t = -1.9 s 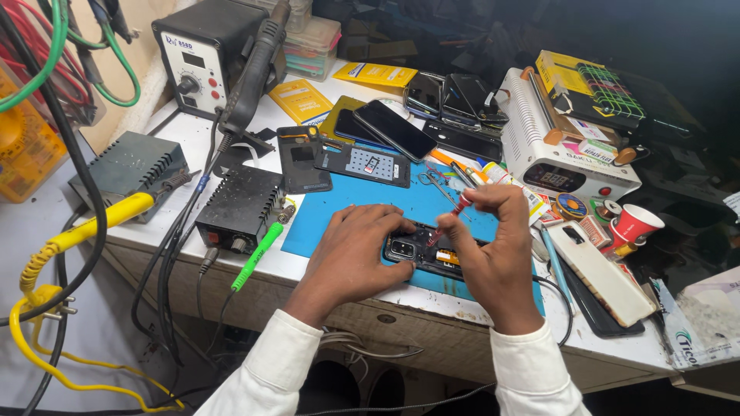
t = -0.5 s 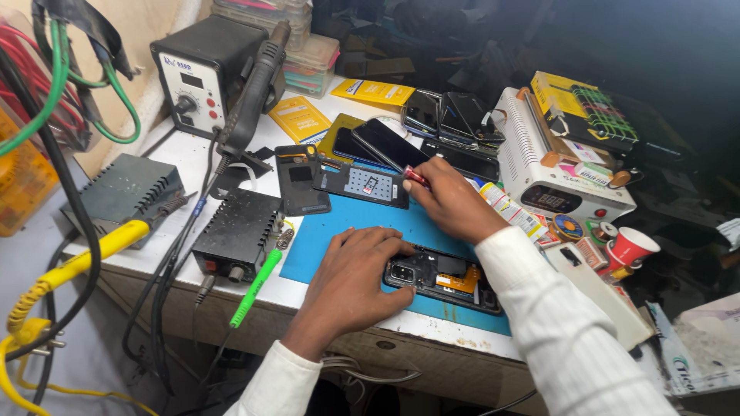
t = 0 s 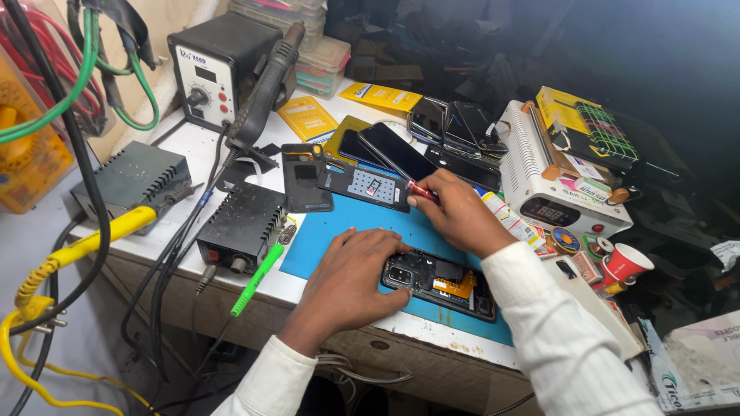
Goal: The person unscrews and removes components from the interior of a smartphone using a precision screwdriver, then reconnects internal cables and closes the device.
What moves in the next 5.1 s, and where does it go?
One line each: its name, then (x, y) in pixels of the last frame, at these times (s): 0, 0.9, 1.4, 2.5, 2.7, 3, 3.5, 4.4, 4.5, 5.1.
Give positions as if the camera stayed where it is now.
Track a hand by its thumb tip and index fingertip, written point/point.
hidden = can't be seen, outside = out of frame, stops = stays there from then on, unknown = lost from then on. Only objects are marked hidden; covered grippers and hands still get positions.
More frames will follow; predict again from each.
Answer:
red precision screwdriver: (423, 193) (430, 249) (451, 211) (461, 232) (461, 233) (461, 233) (458, 232) (443, 227) (446, 226) (417, 176)
right hand: (411, 200)/(417, 193) (422, 262)/(427, 252) (459, 224)/(442, 214) (448, 230)/(483, 216) (450, 230)/(484, 215) (449, 231)/(483, 216) (446, 229)/(480, 214) (439, 218)/(467, 202) (448, 218)/(473, 209) (405, 185)/(410, 174)

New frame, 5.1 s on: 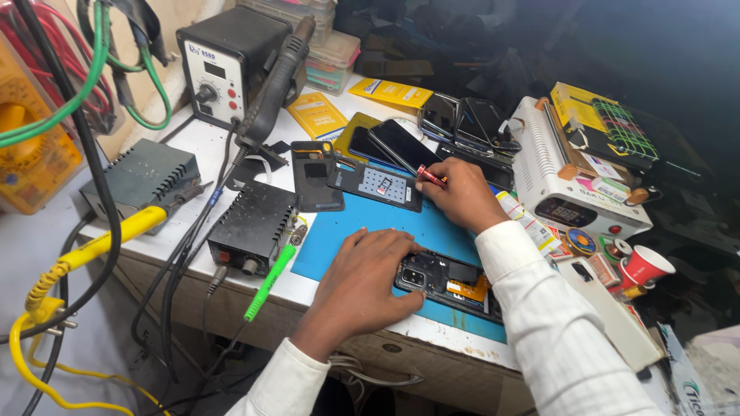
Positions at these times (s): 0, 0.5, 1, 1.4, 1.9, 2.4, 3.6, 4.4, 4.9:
red precision screwdriver: (431, 177) (420, 177) (419, 237) (419, 239) (418, 242) (461, 219) (442, 223) stops
left hand: (416, 296)/(415, 248) (416, 296)/(398, 213) (415, 296)/(393, 207) (415, 297)/(395, 209) (420, 298)/(398, 209) (422, 304)/(399, 209) (376, 261)/(381, 204) (387, 261)/(397, 248) (396, 265)/(401, 256)
right hand: (419, 186)/(424, 174) (410, 187)/(418, 182) (411, 253)/(416, 243) (412, 253)/(412, 243) (414, 254)/(414, 244) (459, 212)/(492, 186) (433, 220)/(467, 203) (432, 216)/(465, 196) (434, 215)/(468, 197)

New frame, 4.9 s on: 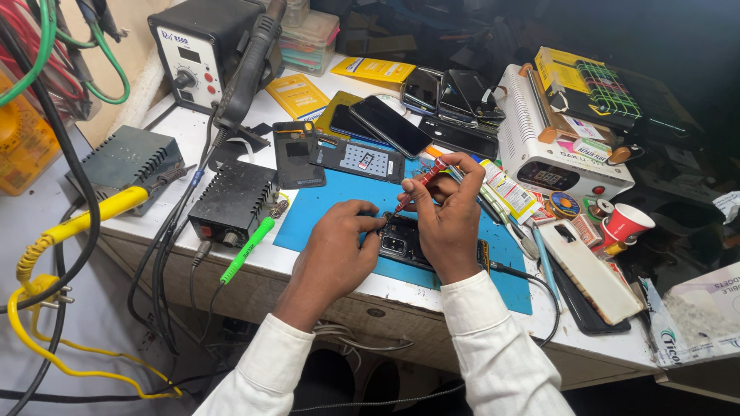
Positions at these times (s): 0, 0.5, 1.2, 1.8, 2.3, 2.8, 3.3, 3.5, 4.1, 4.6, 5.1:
left hand: (376, 233)/(381, 224) (373, 232)/(377, 216) (377, 237)/(380, 224) (382, 226)/(382, 216) (383, 225)/(380, 220) (382, 224)/(379, 220) (382, 224)/(382, 222) (387, 230)/(382, 217) (391, 240)/(382, 215) (391, 240)/(381, 212) (362, 214)/(369, 203)
right hand: (408, 181)/(441, 161) (410, 182)/(440, 161) (413, 179)/(444, 161) (412, 180)/(447, 159) (414, 180)/(449, 159) (417, 179)/(453, 159) (413, 183)/(447, 162) (413, 184)/(448, 164) (409, 181)/(443, 163) (406, 177)/(423, 165) (402, 169)/(423, 156)

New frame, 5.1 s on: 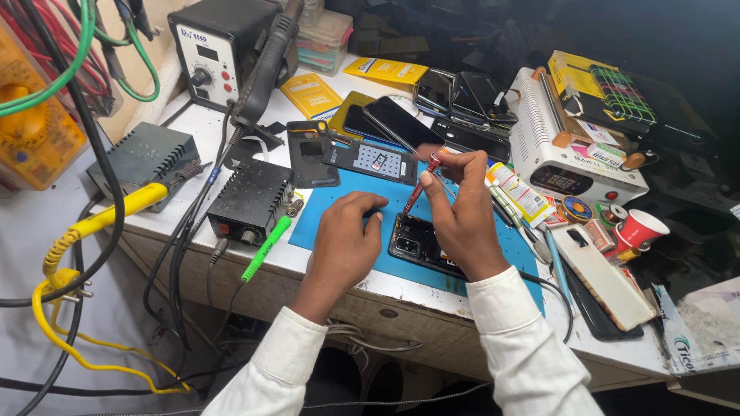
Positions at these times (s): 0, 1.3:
red precision screwdriver: (420, 186) (406, 155)
right hand: (419, 171)/(440, 159) (396, 166)/(399, 157)

